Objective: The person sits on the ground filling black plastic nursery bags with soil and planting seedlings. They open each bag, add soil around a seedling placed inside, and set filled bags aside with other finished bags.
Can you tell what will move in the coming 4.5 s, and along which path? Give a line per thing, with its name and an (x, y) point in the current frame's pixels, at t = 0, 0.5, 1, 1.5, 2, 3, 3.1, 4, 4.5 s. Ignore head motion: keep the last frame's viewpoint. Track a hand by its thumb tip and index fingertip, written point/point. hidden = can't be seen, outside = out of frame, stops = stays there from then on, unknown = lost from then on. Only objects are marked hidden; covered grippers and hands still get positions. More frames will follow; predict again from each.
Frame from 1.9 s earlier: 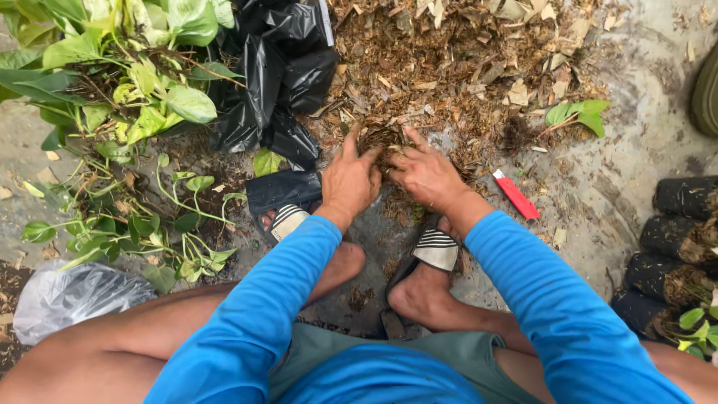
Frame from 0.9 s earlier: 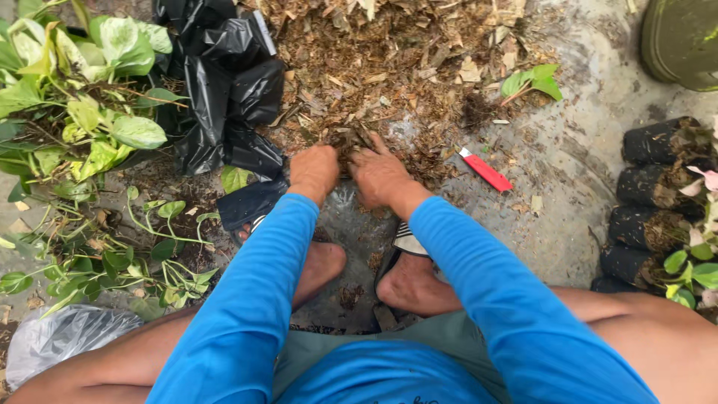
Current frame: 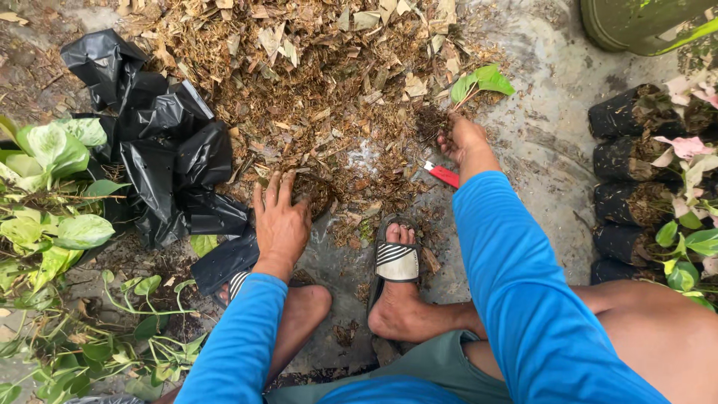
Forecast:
green leafy seedling: (473, 90) (482, 75) (333, 65) (263, 81) (262, 145) (287, 184) (289, 187) (272, 176) (284, 179)
soil-filled black nursery bag: (311, 195) (315, 189) (315, 189) (315, 189) (315, 189) (328, 195) (331, 196) (325, 193) (325, 203)
left hand: (306, 207)/(307, 199) (331, 184)/(325, 164) (337, 143)/(333, 131) (302, 138)/(299, 134) (303, 179)/(295, 175) (314, 189)/(302, 181) (321, 191)/(309, 185) (312, 195)/(302, 177) (313, 193)/(305, 182)
right hand: (449, 110)/(445, 120) (425, 117)/(424, 113) (338, 141)/(340, 127) (324, 160)/(326, 139) (321, 190)/(317, 161) (355, 209)/(370, 161) (363, 206)/(348, 171) (354, 183)/(347, 163) (346, 214)/(335, 189)

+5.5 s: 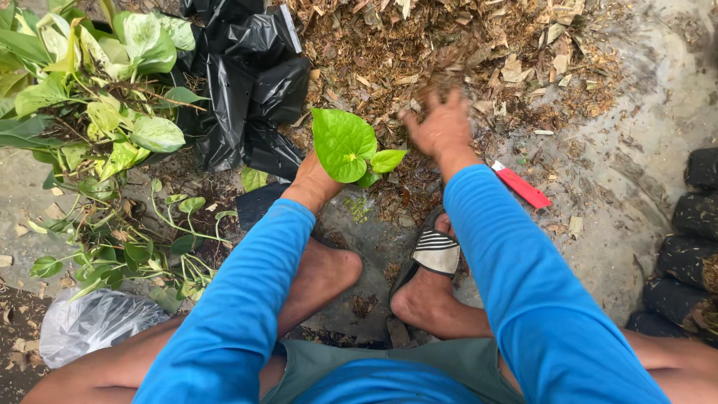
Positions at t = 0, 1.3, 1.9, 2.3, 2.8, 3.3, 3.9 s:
green leafy seedling: (352, 149) (384, 216) (379, 177) (348, 161) (342, 137) (357, 129) (361, 114)
soil-filled black nursery bag: (353, 182) (371, 176) (382, 194) (367, 187) (372, 167) (379, 160) (375, 167)
left hand: (357, 166)/(354, 150) (383, 202)/(377, 179) (367, 183)/(374, 164) (363, 174)/(357, 165) (364, 159)/(356, 154) (381, 140)/(369, 128) (387, 129)/(376, 133)
right hand: (402, 115)/(435, 88) (382, 169)/(372, 160) (405, 191)/(397, 165) (414, 121)/(403, 113) (412, 171)/(406, 135) (438, 143)/(429, 138) (391, 183)/(396, 160)

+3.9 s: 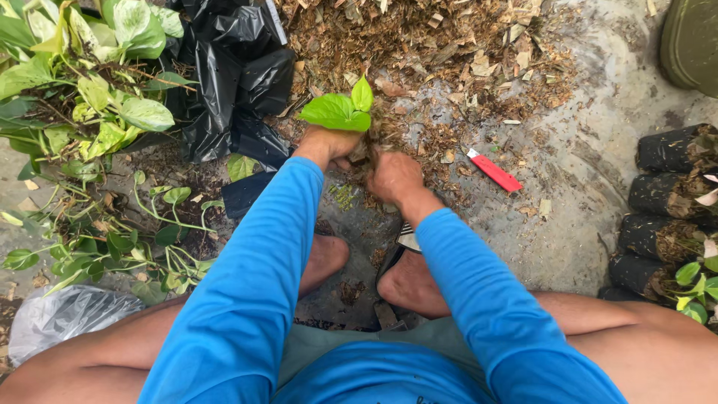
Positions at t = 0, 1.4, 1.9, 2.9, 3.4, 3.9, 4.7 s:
green leafy seedling: (343, 110) (348, 133) (347, 148) (329, 121) (312, 115) (319, 130) (344, 117)
soil-filled black nursery bag: (358, 162) (362, 167) (365, 175) (358, 174) (346, 165) (350, 157) (346, 169)
left hand: (368, 123)/(358, 129) (343, 160)/(323, 140) (360, 148)/(348, 150) (350, 163)/(338, 130) (335, 147)/(326, 137) (350, 170)/(333, 143) (334, 147)/(331, 132)
right hand: (373, 176)/(377, 155) (380, 164)/(380, 140) (374, 159)/(379, 164) (383, 186)/(383, 162) (373, 161)/(372, 136) (360, 151)/(359, 131) (360, 161)/(359, 137)

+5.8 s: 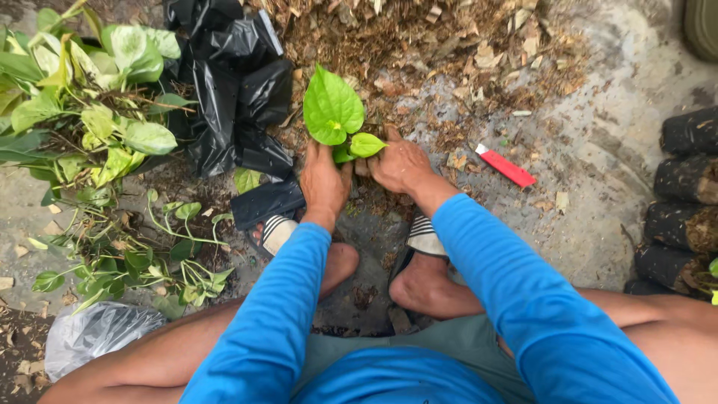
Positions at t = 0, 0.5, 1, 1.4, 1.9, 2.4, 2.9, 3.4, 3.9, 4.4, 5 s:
green leafy seedling: (339, 118) (346, 120) (349, 114) (358, 125) (357, 123) (360, 122) (364, 122) (355, 117) (367, 126) (365, 120) (355, 123)
left hand: (348, 160)/(331, 130) (353, 164)/(345, 161) (343, 159)/(326, 157) (334, 162)/(322, 148) (341, 169)/(331, 151) (352, 167)/(340, 143) (355, 160)/(343, 137) (354, 163)/(345, 142) (353, 166)/(337, 145) (333, 162)/(328, 138) (355, 140)/(341, 124)
right hand: (371, 160)/(381, 150) (374, 177)/(372, 173) (367, 165)/(367, 160) (370, 169)/(371, 154) (371, 152)/(366, 129) (376, 162)/(371, 139) (378, 175)/(368, 161) (368, 170)/(363, 165) (386, 158)/(381, 138) (376, 198)/(380, 162) (399, 182)/(396, 166)

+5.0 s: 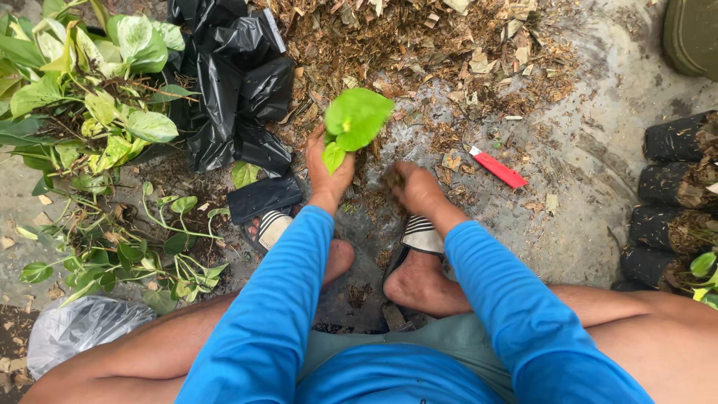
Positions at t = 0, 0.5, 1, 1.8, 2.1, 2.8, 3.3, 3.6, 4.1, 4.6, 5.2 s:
green leafy seedling: (352, 125) (331, 124) (345, 131) (346, 124) (349, 127) (348, 128) (361, 130) (359, 134) (371, 136) (369, 128) (419, 74)
soil-filled black nursery bag: (365, 165) (352, 164) (352, 169) (345, 172) (342, 176) (347, 175) (354, 165) (352, 171) (352, 174) (357, 170) (384, 131)
left hand: (352, 141)/(339, 125) (340, 138)/(334, 128) (346, 152)/(340, 139) (338, 168)/(326, 144) (338, 166)/(338, 153) (340, 165)/(340, 154) (334, 163)/(343, 150) (339, 167)/(340, 152) (344, 169)/(343, 147) (345, 160)/(338, 144) (353, 114)/(338, 117)
right hand: (394, 183)/(391, 168) (369, 160)/(364, 137) (356, 148)/(355, 129) (371, 183)/(367, 162) (369, 182)/(364, 167) (370, 170)/(372, 158) (372, 156)/(375, 144) (360, 160)/(361, 151) (357, 163)/(366, 149) (363, 151)/(373, 143) (400, 129)/(396, 124)

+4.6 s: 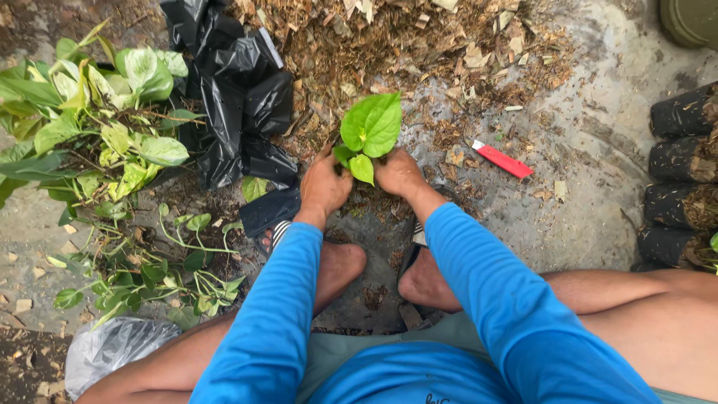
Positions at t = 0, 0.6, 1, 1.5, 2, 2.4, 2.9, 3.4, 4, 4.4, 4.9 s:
green leafy seedling: (368, 132) (411, 76) (715, 61) outside outside outside outside outside outside hidden hidden
soil-filled black nursery bag: (361, 174) (383, 133) (653, 107) outside (596, 350) (599, 350) (602, 351) (606, 351) (606, 351) hidden hidden
left hand: (350, 166)/(342, 151) (353, 120)/(340, 124) (311, 147)/(314, 159) (311, 175)/(304, 174) (313, 189)/(306, 184) (325, 194)/(318, 187) (358, 216)/(351, 202) (302, 213)/(295, 194) (376, 191)/(373, 176) (343, 217)/(339, 204) (287, 223)/(280, 214)
right hand: (366, 155)/(375, 146) (401, 130)/(397, 125) (688, 85)/(648, 104) (677, 272)/(653, 271) (565, 324)/(570, 316) (602, 321)/(604, 321) (529, 221)/(538, 211) (528, 198)/(567, 208) (399, 88)/(419, 62) (533, 22)/(532, 23) (411, 81)/(420, 62)

